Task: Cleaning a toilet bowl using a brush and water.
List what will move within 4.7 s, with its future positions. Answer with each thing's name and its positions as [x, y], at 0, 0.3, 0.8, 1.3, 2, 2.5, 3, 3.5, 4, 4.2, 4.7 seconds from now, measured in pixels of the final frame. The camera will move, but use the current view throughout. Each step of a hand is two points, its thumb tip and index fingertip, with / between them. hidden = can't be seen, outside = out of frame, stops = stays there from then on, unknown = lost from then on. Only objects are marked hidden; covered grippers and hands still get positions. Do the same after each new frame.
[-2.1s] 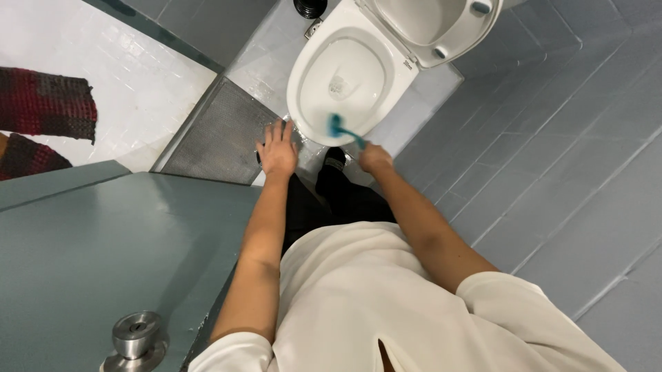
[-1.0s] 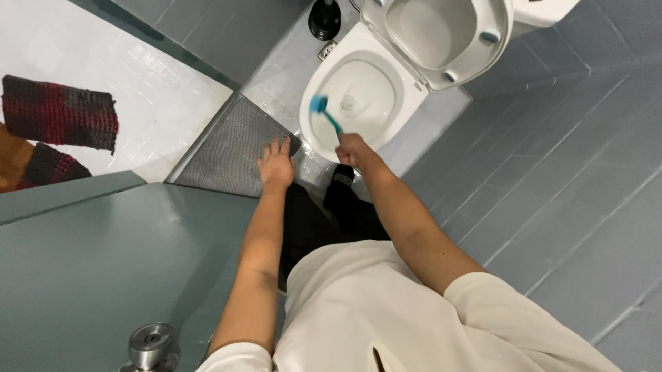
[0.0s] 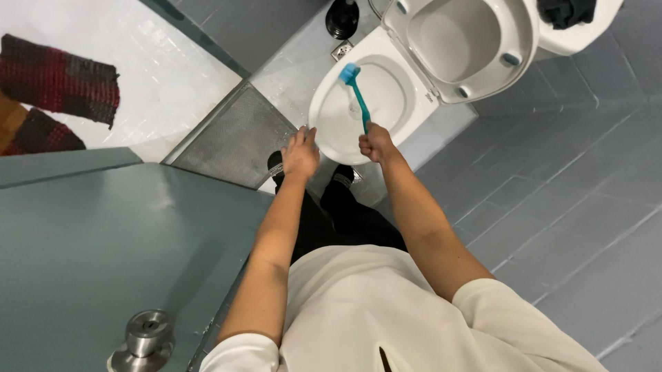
teal toilet brush: [358, 95] [342, 141] [346, 86] [361, 98] [350, 117] [355, 115] [377, 73] [390, 76] [365, 149] [410, 119] [399, 122]
left hand: [317, 150]/[314, 130] [316, 149]/[314, 131] [316, 151]/[311, 134] [313, 155]/[307, 138] [380, 328]/[442, 309] [513, 305]/[575, 269] [423, 98]/[420, 79] [321, 124]/[310, 113] [322, 127]/[311, 114] [324, 127]/[314, 114] [325, 130]/[318, 120]
right hand: [369, 125]/[361, 130] [358, 161]/[361, 163] [363, 109]/[359, 115] [372, 125]/[365, 131] [366, 135]/[363, 139] [370, 130]/[370, 134] [388, 113]/[385, 121] [406, 96]/[401, 102] [393, 163]/[397, 164] [434, 127]/[435, 127] [418, 126]/[417, 129]

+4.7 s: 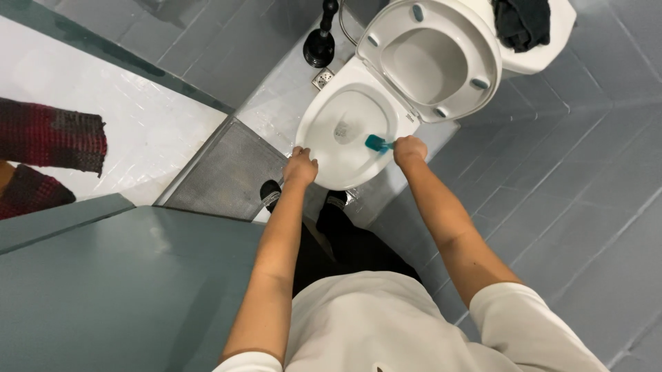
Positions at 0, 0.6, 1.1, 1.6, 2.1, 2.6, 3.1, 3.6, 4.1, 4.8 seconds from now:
teal toilet brush: [385, 146] [386, 104] [395, 118] [331, 162] [389, 139] [384, 137] [330, 168] [393, 117] [392, 122] [356, 165]
left hand: [315, 160]/[307, 151] [314, 166]/[309, 157] [315, 169]/[310, 163] [318, 171]/[314, 167] [314, 170]/[310, 167] [316, 174]/[311, 169] [311, 176]/[307, 173] stops
right hand: [403, 148]/[403, 150] [409, 116]/[406, 119] [419, 138]/[411, 128] [354, 177]/[351, 180] [406, 143]/[413, 150] [408, 145]/[405, 147] [347, 188]/[347, 173] [413, 137]/[415, 139] [415, 141]/[415, 142] [373, 174]/[374, 170]

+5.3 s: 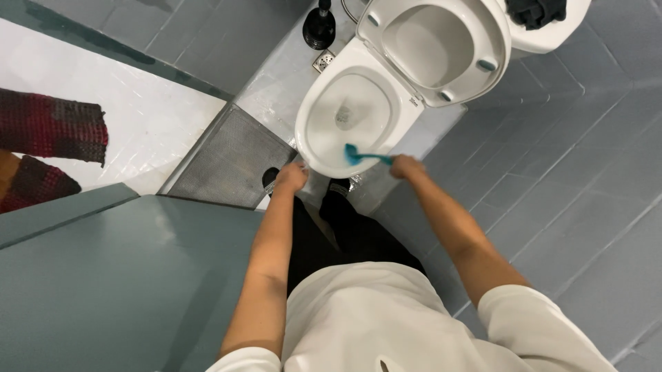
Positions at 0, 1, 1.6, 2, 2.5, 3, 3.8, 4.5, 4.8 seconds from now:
teal toilet brush: [369, 156] [329, 152] [334, 134] [344, 108] [357, 94] [383, 137] [368, 78] [390, 114] [387, 93]
right hand: [390, 170]/[395, 164] [341, 167]/[340, 177] [350, 146]/[347, 155] [351, 129]/[348, 138] [367, 117]/[363, 128] [403, 148]/[405, 145] [388, 83]/[387, 84] [410, 113]/[408, 117] [414, 102]/[408, 102]

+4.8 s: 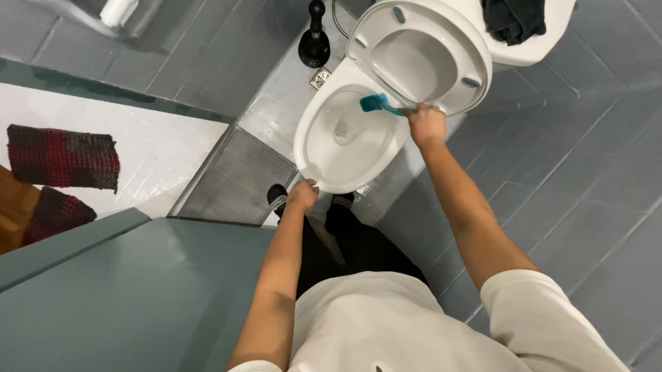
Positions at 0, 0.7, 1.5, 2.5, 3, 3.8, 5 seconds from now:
teal toilet brush: [387, 106] [355, 171] [399, 125] [372, 170] [349, 176] [336, 170] [347, 166]
right hand: [414, 114]/[409, 114] [380, 174]/[381, 175] [425, 135]/[426, 138] [401, 181]/[401, 175] [369, 189]/[367, 180] [346, 190]/[351, 186] [358, 193]/[361, 188]

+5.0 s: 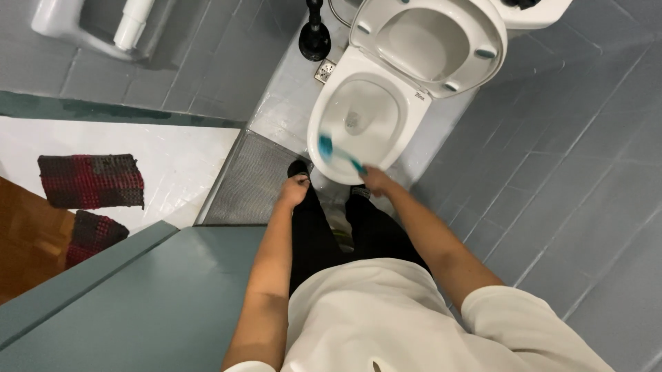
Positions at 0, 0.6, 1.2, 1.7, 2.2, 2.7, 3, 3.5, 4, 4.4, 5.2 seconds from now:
teal toilet brush: [342, 155] [378, 156] [356, 158] [363, 171] [341, 127] [333, 158] [356, 173] [334, 156] [332, 149] [345, 112] [357, 164]
left hand: [307, 181]/[305, 178] [309, 183]/[307, 181] [311, 188]/[309, 185] [312, 194]/[310, 192] [309, 195]/[307, 193] [311, 198]/[308, 197] [309, 197]/[307, 196] [308, 196]/[305, 197] [305, 186]/[306, 186] [307, 186]/[308, 185] [313, 189]/[313, 188]
right hand: [356, 181]/[360, 175] [391, 176]/[389, 171] [372, 180]/[371, 171] [396, 186]/[393, 178] [361, 154]/[362, 149] [347, 188]/[349, 174] [388, 182]/[382, 176] [350, 182]/[351, 169] [347, 172]/[349, 162] [358, 140]/[352, 138] [378, 189]/[373, 177]

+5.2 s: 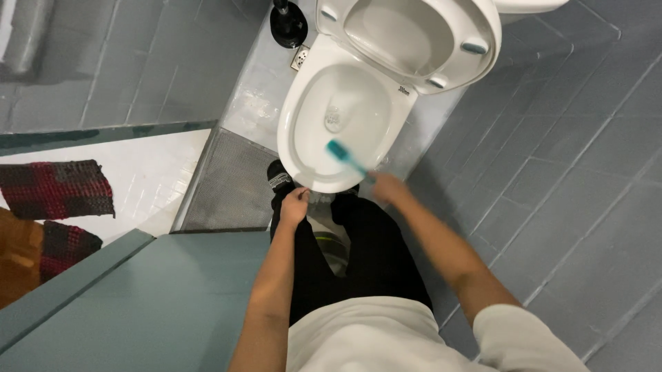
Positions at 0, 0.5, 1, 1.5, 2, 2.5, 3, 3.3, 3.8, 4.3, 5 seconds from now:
teal toilet brush: [352, 162] [381, 125] [369, 100] [379, 127] [375, 149] [324, 166] [366, 152] [329, 164] [330, 171] [339, 167] [358, 162]
left hand: [306, 192]/[307, 190] [304, 192]/[304, 191] [304, 190]/[302, 190] [305, 190]/[304, 188] [308, 189]/[309, 188] [304, 191]/[306, 190] [301, 188]/[306, 186] [301, 187]/[306, 185] [302, 187]/[306, 185] [303, 186]/[305, 184] [300, 181]/[293, 170]
right hand: [374, 188]/[369, 174] [407, 154]/[398, 141] [391, 110]/[382, 108] [402, 134]/[401, 136] [412, 153]/[408, 155] [349, 195]/[345, 179] [385, 175]/[382, 167] [359, 189]/[354, 175] [361, 194]/[360, 183] [368, 187]/[365, 175] [388, 176]/[386, 168]

